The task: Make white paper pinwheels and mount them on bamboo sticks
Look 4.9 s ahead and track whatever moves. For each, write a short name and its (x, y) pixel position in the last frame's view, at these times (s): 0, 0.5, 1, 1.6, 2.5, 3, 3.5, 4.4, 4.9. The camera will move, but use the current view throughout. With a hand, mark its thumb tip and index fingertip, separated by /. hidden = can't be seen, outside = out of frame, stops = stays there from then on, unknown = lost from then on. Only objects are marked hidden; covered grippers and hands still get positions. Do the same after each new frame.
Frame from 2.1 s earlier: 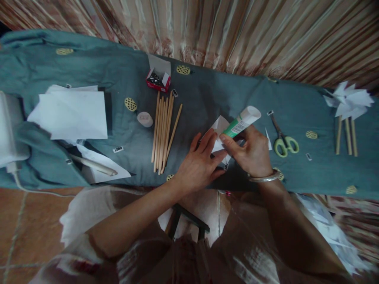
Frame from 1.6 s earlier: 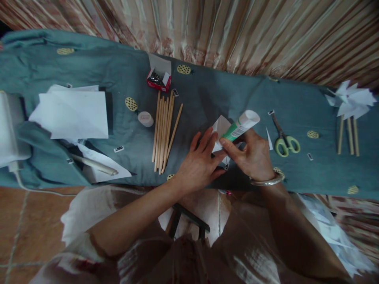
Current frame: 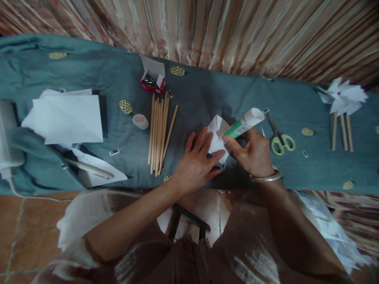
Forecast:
green and white glue stick: (243, 125) (241, 121) (236, 123) (234, 128) (241, 128) (240, 123) (236, 124) (267, 121) (262, 124)
left hand: (219, 170)/(224, 152) (219, 170)/(223, 152) (219, 171)/(224, 152) (219, 170)/(223, 152) (219, 171)/(224, 151) (220, 171)/(224, 152) (219, 170)/(224, 151) (213, 170)/(220, 153) (164, 124)/(159, 105)
right hand: (223, 137)/(231, 135) (221, 133)/(228, 133) (218, 135)/(225, 135) (218, 141)/(225, 140) (222, 140)/(231, 139) (220, 134)/(229, 135) (217, 138)/(225, 137) (258, 119)/(250, 129) (260, 120)/(250, 126)

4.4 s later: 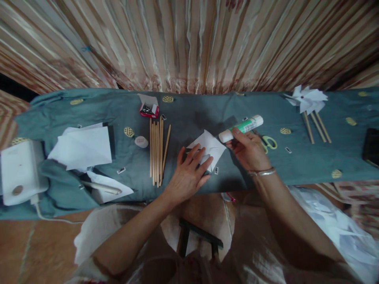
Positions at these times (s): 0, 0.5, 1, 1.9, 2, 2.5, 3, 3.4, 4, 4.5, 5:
green and white glue stick: (242, 129) (239, 131) (226, 136) (200, 137) (200, 137) (188, 147) (134, 137) stops
white glue stick cap: (142, 142) (142, 142) (143, 143) (172, 141) (172, 142) (168, 152) (142, 152) (124, 152) stops
left hand: (208, 176)/(211, 160) (161, 142)/(156, 128) (144, 146)/(149, 137) (175, 147)/(171, 137) (175, 148)/(171, 136) (183, 156)/(179, 144) (131, 146)/(125, 138) (199, 169)/(204, 161) (196, 149)/(195, 139) (194, 147)/(196, 137) (192, 148)/(195, 137)
right hand: (232, 129)/(231, 136) (235, 129)/(230, 134) (222, 134)/(221, 138) (202, 139)/(202, 135) (201, 139)/(201, 136) (187, 149)/(187, 147) (215, 145)/(211, 140) (222, 162)/(211, 153) (219, 153)/(209, 142) (218, 154)/(208, 144) (216, 155)/(207, 146)

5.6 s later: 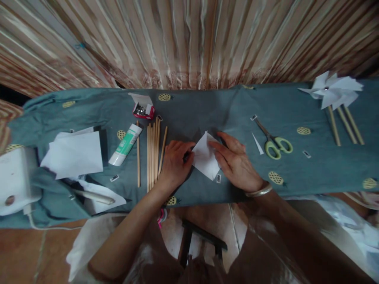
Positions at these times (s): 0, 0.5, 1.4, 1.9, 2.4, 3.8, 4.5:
slit white paper square: (207, 155) (209, 156) (209, 156) (209, 155) (213, 158) (227, 159) (225, 157)
left hand: (192, 152)/(195, 146) (193, 152)/(196, 150) (200, 177)/(205, 170) (203, 175)/(206, 171) (214, 175)/(214, 174) (215, 174)/(217, 171) (216, 173)/(217, 171)
right hand: (217, 154)/(208, 144) (220, 153)/(215, 141) (222, 156)/(217, 145) (224, 159)/(217, 150) (224, 174)/(216, 170) (243, 168)/(233, 164) (228, 177)/(225, 171)

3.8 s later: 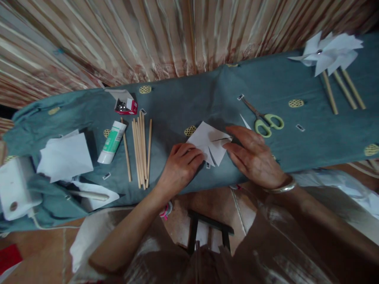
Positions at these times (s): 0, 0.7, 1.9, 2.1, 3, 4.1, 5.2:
right hand: (230, 151)/(220, 148) (216, 162)/(212, 157) (209, 150)/(209, 153) (209, 150)/(209, 152) (216, 149)/(208, 148) (217, 151)/(204, 148) (223, 139)/(216, 135)

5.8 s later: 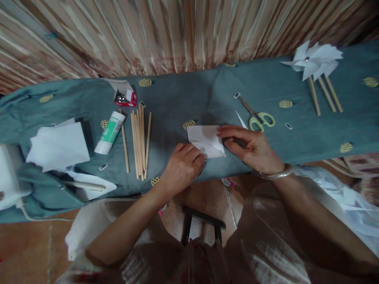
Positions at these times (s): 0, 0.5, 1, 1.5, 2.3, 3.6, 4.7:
right hand: (225, 142)/(216, 139) (214, 160)/(213, 160) (211, 152)/(211, 154) (214, 151)/(212, 153) (211, 153)/(206, 150) (227, 140)/(217, 126) (220, 151)/(210, 146)

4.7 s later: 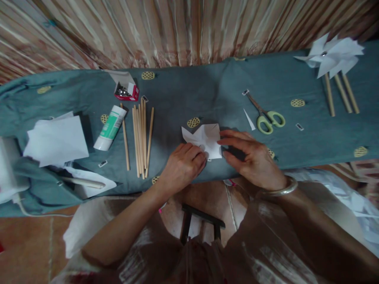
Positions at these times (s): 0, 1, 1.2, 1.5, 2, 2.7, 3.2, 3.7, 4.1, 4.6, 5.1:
left hand: (205, 159)/(204, 158) (209, 165)/(206, 165) (210, 165)/(210, 161) (208, 165)/(212, 162) (209, 163)/(212, 160) (208, 163)/(211, 159) (208, 162)/(211, 160) (208, 162)/(210, 160) (208, 163)/(210, 160) (210, 163)/(210, 159) (205, 161)/(207, 157)
right hand: (226, 151)/(215, 146) (217, 158)/(215, 159) (216, 155)/(214, 157) (213, 152)/(213, 154) (217, 151)/(216, 153) (217, 152)/(214, 154) (217, 155)/(209, 153) (215, 156)/(204, 155) (222, 158)/(209, 152) (222, 155)/(209, 146) (225, 141)/(221, 127)

